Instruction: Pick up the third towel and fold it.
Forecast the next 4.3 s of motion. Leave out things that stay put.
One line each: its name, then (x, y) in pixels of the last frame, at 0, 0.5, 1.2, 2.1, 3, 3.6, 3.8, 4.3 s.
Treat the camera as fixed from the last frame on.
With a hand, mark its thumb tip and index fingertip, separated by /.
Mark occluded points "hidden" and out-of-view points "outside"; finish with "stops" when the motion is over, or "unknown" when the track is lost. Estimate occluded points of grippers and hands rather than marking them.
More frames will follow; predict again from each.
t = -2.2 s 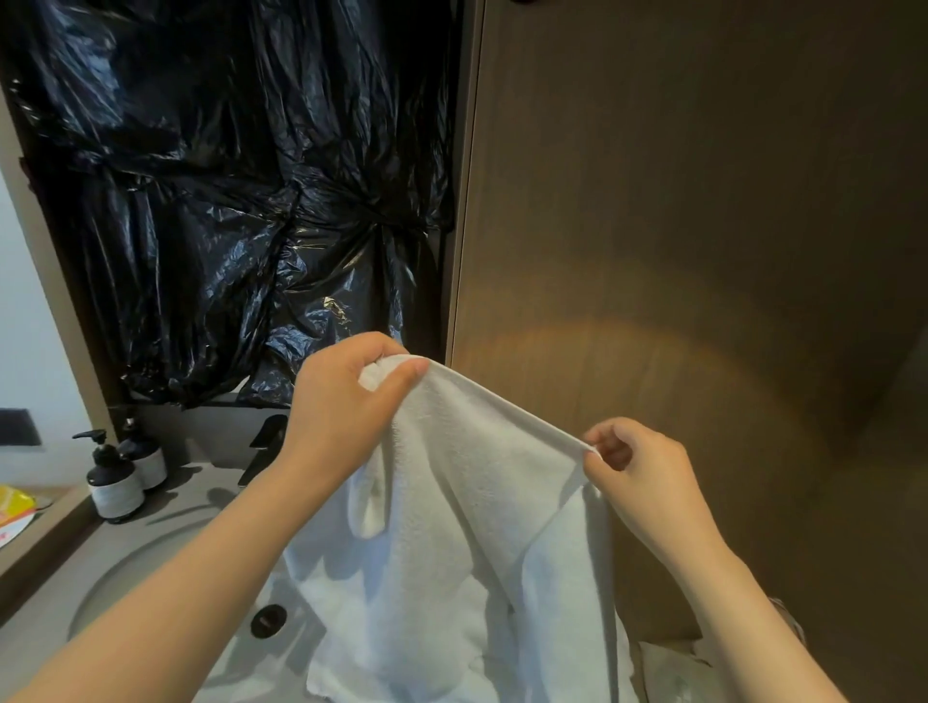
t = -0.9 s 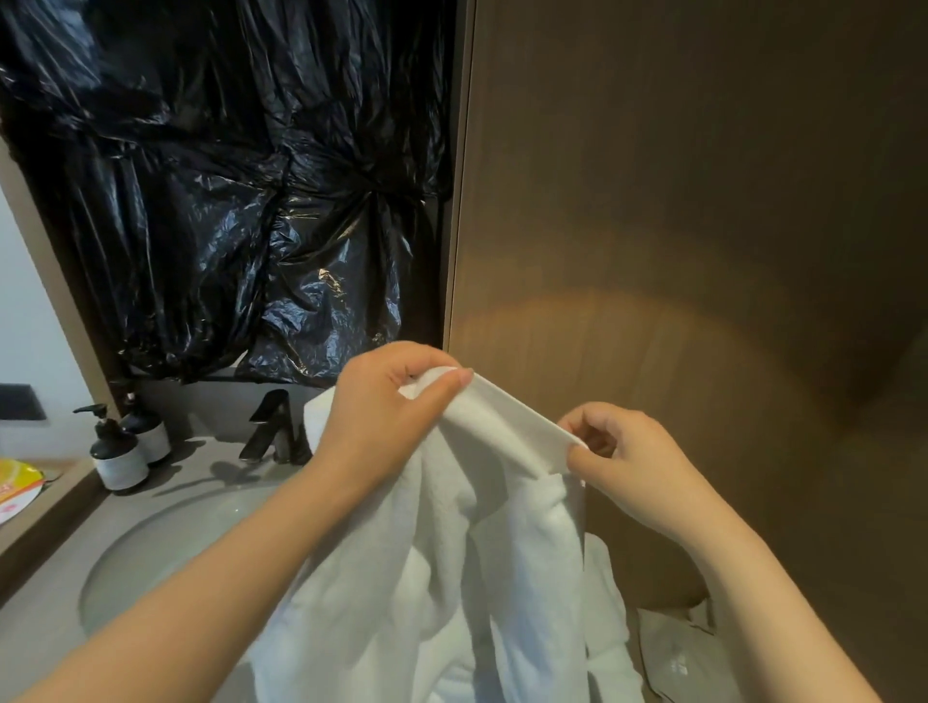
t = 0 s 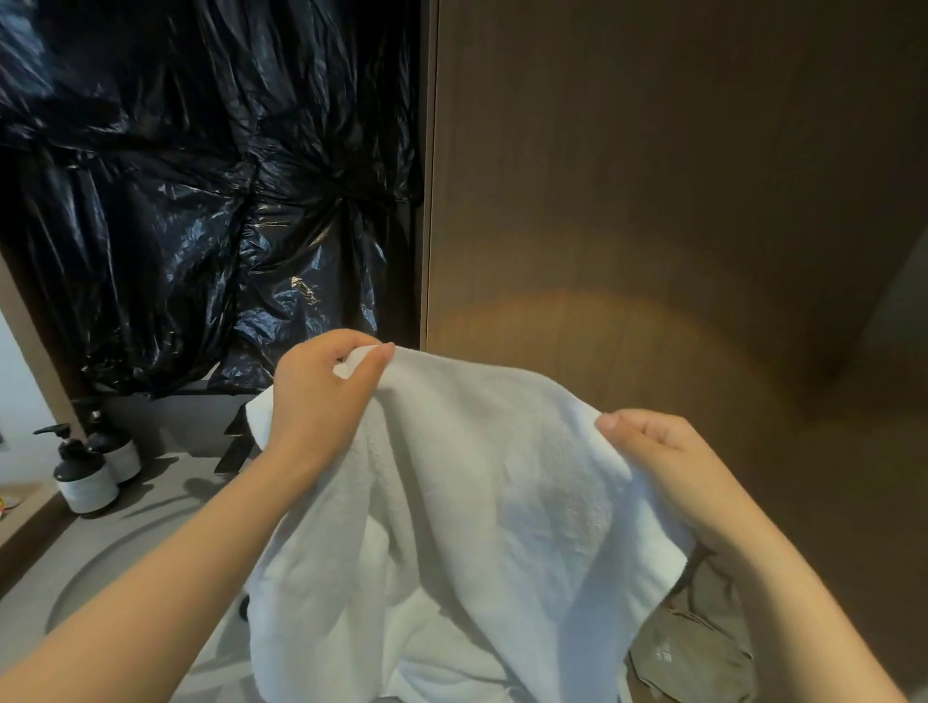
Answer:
white hand towel: (464, 522) (466, 576) (455, 607) (449, 629) (450, 639) (414, 614) (387, 588) (393, 568)
left hand: (386, 341)/(395, 352) (444, 462)/(423, 434) (401, 580)/(403, 570) (434, 573)/(452, 558) (454, 596)/(459, 568) (351, 496)/(369, 484) (317, 440)/(333, 434) (308, 413)/(321, 408)
right hand: (597, 416)/(623, 469) (568, 498)/(577, 485) (508, 585)/(500, 568) (468, 572)/(470, 596) (467, 570)/(467, 586) (506, 554)/(538, 581) (530, 543)/(563, 570) (572, 541)/(598, 566)

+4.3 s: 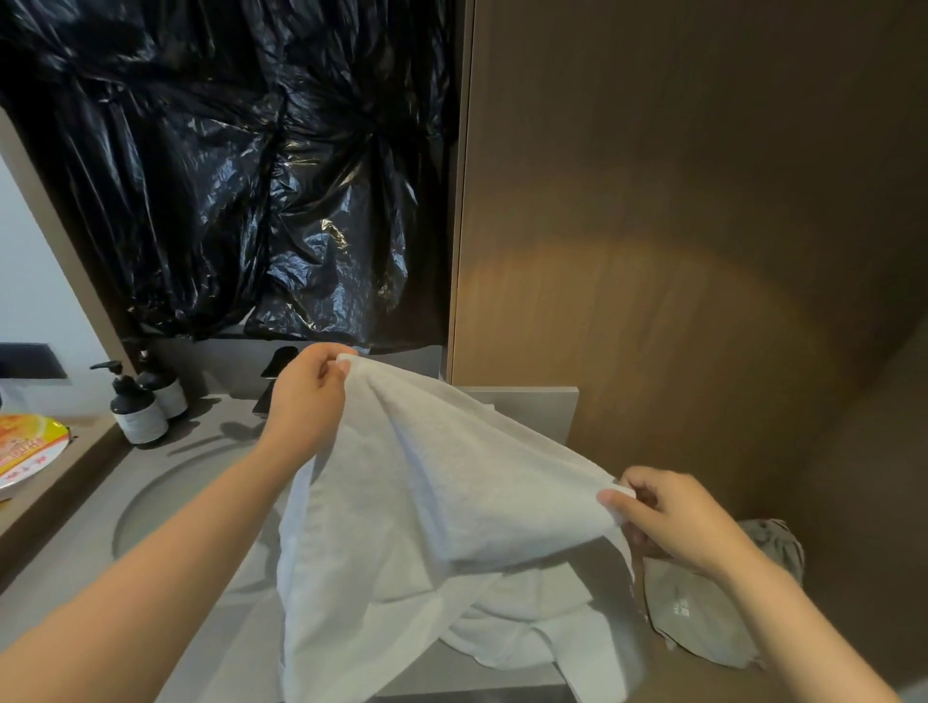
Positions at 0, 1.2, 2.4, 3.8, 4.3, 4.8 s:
white hand towel: (420, 507) (492, 331) (478, 455) (526, 422) (570, 403) (548, 342)
left hand: (339, 355)/(352, 351) (296, 125)/(311, 119) (511, 368)/(504, 350) (474, 444)/(451, 467) (423, 363)/(404, 390) (405, 206)/(355, 247)
right hand: (601, 493)/(626, 519) (704, 175)/(711, 182) (538, 372)/(529, 383) (618, 282)/(604, 289) (696, 178)/(676, 194) (770, 146)/(740, 179)

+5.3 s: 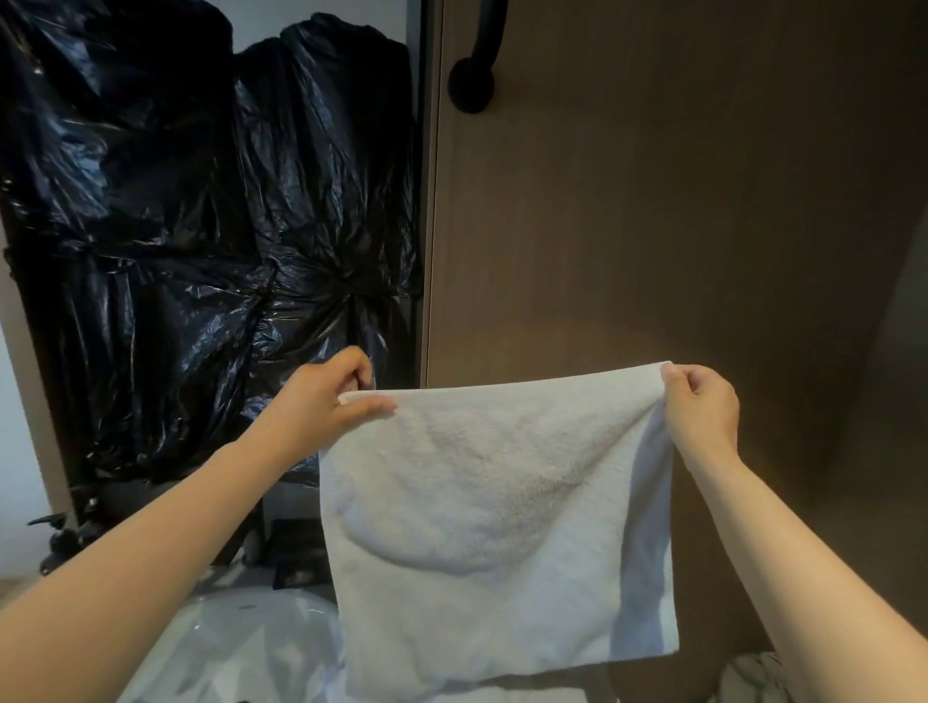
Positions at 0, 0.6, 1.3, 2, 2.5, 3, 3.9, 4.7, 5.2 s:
white hand towel: (500, 529) (485, 574) (453, 697) outside outside outside (489, 614) (514, 485) (501, 483)
left hand: (391, 404)/(367, 396) (407, 440)/(395, 459) (479, 638)/(465, 672) (435, 699)/(422, 685) (442, 693)/(436, 685) (443, 691)/(438, 676) (418, 621)/(424, 634) (372, 425)/(369, 441) (346, 363)/(335, 372)
right hand: (672, 362)/(659, 376) (664, 437)/(653, 457) (491, 653)/(474, 621) (483, 680)/(474, 658) (473, 682)/(460, 690) (482, 667)/(475, 650) (530, 466)/(519, 481) (639, 285)/(621, 302) (659, 296)/(652, 322)

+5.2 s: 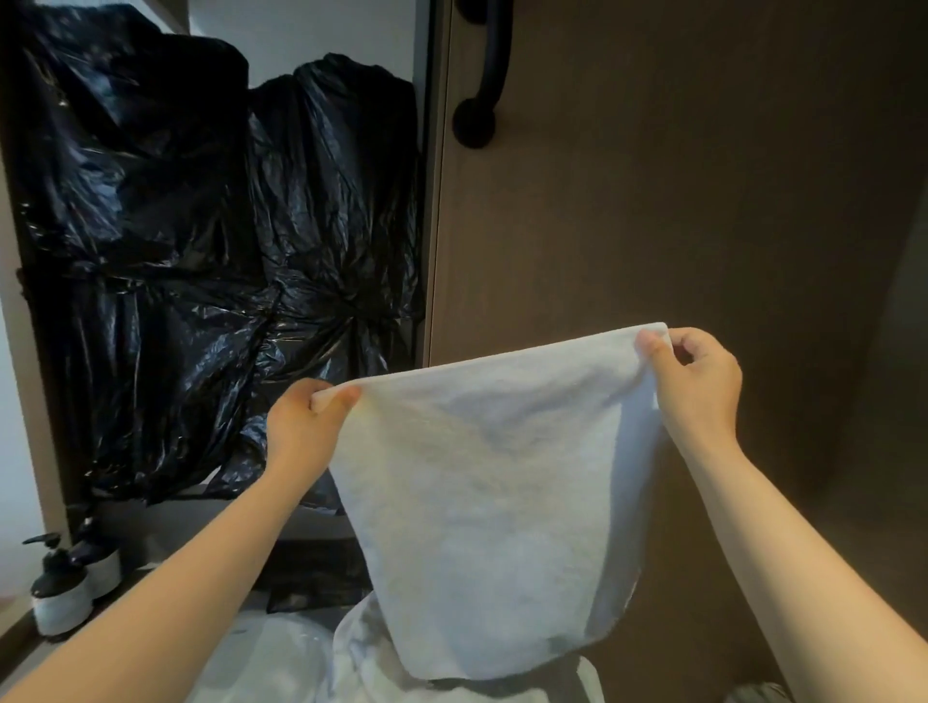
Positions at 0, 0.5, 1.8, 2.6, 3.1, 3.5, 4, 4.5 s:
white hand towel: (500, 507) (493, 591) outside outside outside outside outside outside
left hand: (349, 386)/(338, 394) (372, 426)/(356, 437) (424, 606)/(436, 596) (423, 630)/(442, 621) (422, 638)/(444, 632) (417, 639)/(443, 629) (434, 658)/(444, 616) (419, 651)/(419, 606)
right hand: (652, 326)/(646, 351) (651, 419)/(649, 438) (482, 605)/(493, 631) (465, 651)/(452, 630) (454, 654)/(468, 666) (447, 653)/(464, 668) (453, 647)/(467, 661) (467, 630)/(468, 657)

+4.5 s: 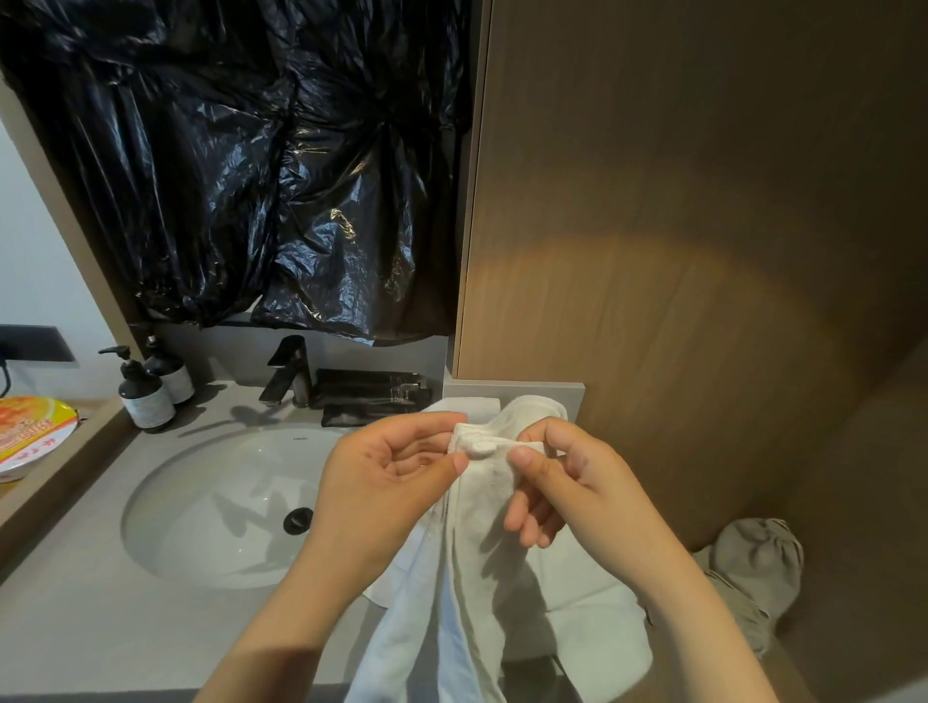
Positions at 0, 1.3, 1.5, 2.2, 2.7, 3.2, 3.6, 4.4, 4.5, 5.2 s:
white hand towel: (471, 565) (471, 498) (494, 478) (507, 475) (505, 486) (529, 506) (512, 523) (531, 607) (516, 605) (499, 619)
left hand: (463, 460)/(464, 421) (419, 370)/(423, 334) (418, 343)/(423, 304) (498, 336)/(507, 295) (495, 342)/(499, 295) (467, 424)/(472, 420) (492, 397)/(477, 403) (451, 575)/(441, 550) (432, 584)/(421, 555) (381, 635)/(377, 647)
right hand: (513, 446)/(514, 469) (587, 454)/(603, 462) (607, 399)/(620, 396) (566, 386)/(568, 356) (536, 355)/(534, 366) (542, 344)/(542, 380) (606, 368)/(589, 407) (640, 524)/(653, 499) (608, 528)/(606, 503) (472, 590)/(465, 569)

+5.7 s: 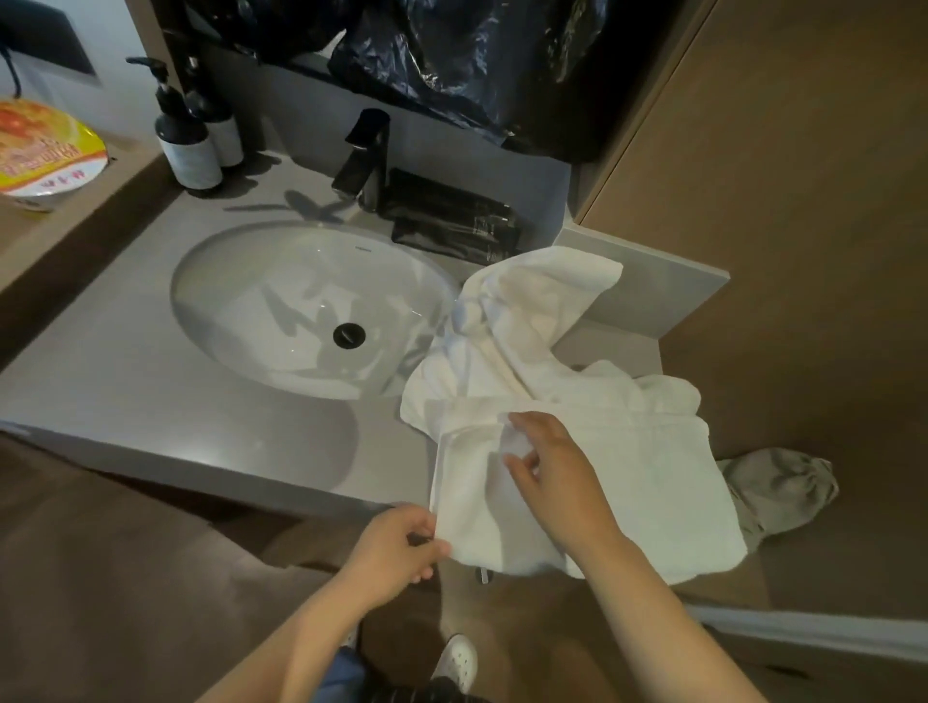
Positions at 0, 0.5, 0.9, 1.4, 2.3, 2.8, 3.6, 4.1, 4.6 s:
white hand towel: (580, 496) (573, 494) (576, 489) (574, 489) (574, 503) (581, 500) (570, 506) (575, 500) (666, 399)
left hand: (443, 541)/(445, 534) (431, 516)/(422, 511) (432, 515)/(422, 518) (438, 518)/(404, 559) (439, 539)/(434, 557) (449, 509)/(421, 516) (489, 480)/(479, 468) (492, 419)/(486, 460) (669, 228)/(664, 247)
right hand: (502, 449)/(505, 408) (511, 405)/(511, 422) (510, 391)/(510, 400) (509, 398)/(502, 410) (471, 425)/(491, 443) (503, 427)/(506, 415) (602, 424)/(600, 432) (573, 471)/(585, 423) (810, 369)/(785, 337)

